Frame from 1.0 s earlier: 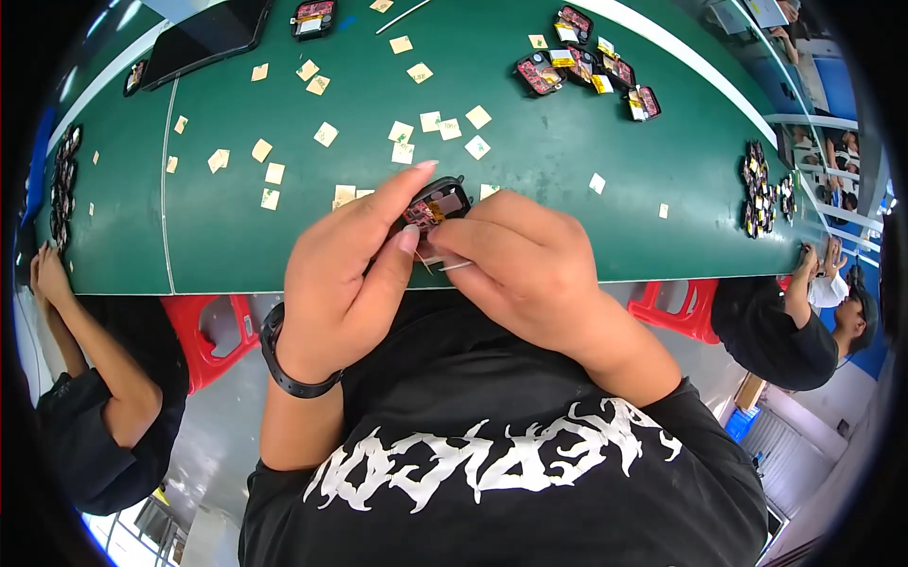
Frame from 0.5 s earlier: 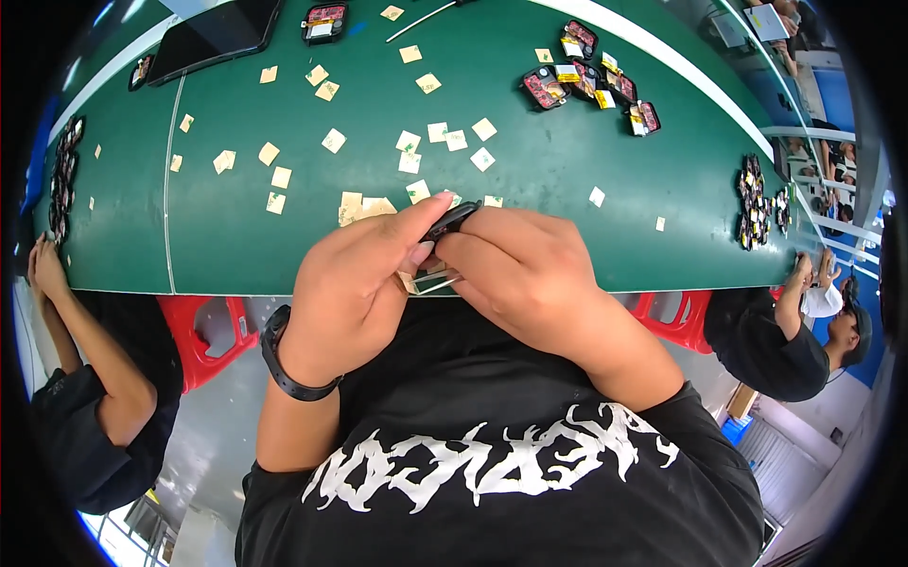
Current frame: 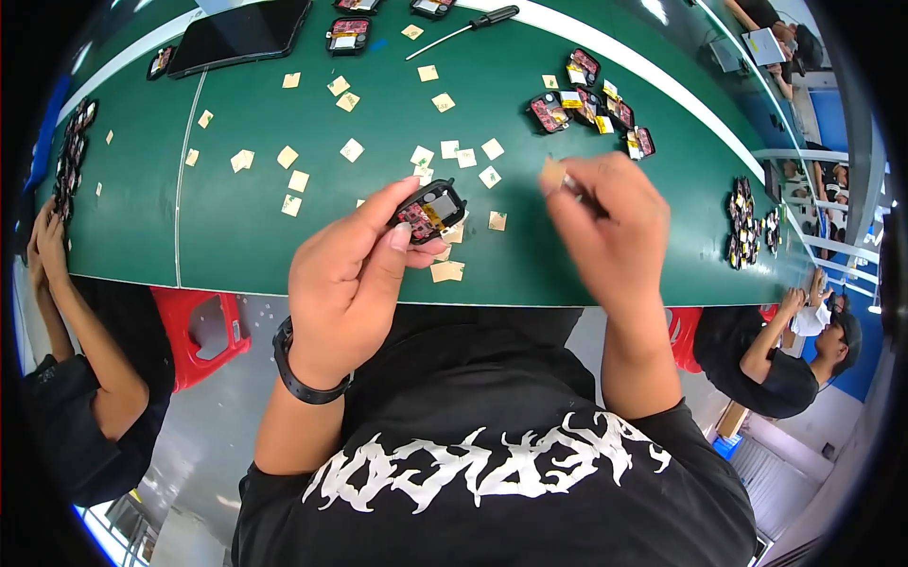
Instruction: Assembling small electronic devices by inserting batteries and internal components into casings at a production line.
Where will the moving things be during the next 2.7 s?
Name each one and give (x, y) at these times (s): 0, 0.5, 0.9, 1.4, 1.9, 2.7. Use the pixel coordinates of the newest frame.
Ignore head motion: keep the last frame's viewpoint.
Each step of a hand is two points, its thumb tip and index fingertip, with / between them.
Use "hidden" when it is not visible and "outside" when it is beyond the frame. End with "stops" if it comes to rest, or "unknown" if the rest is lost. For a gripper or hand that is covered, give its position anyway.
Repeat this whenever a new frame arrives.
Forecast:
black device casing with red circuit board and battery: (428, 213) (351, 213) (129, 185) (118, 188) stops
black device casing with red circuit board and battery: (548, 112) (546, 135) (531, 187) (450, 220) (444, 219) (443, 226)
thin metal pick tool: (576, 190) (545, 163) (542, 202) (526, 200) (506, 199) (488, 221)
small tan adhesive paper square: (552, 174) (529, 159) (517, 183) (453, 230) (497, 218) hidden
left hand: (399, 229)/(414, 182) (321, 230)/(333, 181) (126, 175)/(119, 174) (431, 237)/(441, 175) (435, 238)/(429, 195) (431, 243)/(423, 211)
right hand: (550, 192)/(549, 176) (553, 177)/(552, 151) (539, 208)/(539, 164) (459, 254)/(463, 195) (509, 225)/(522, 232) (471, 246)/(487, 229)

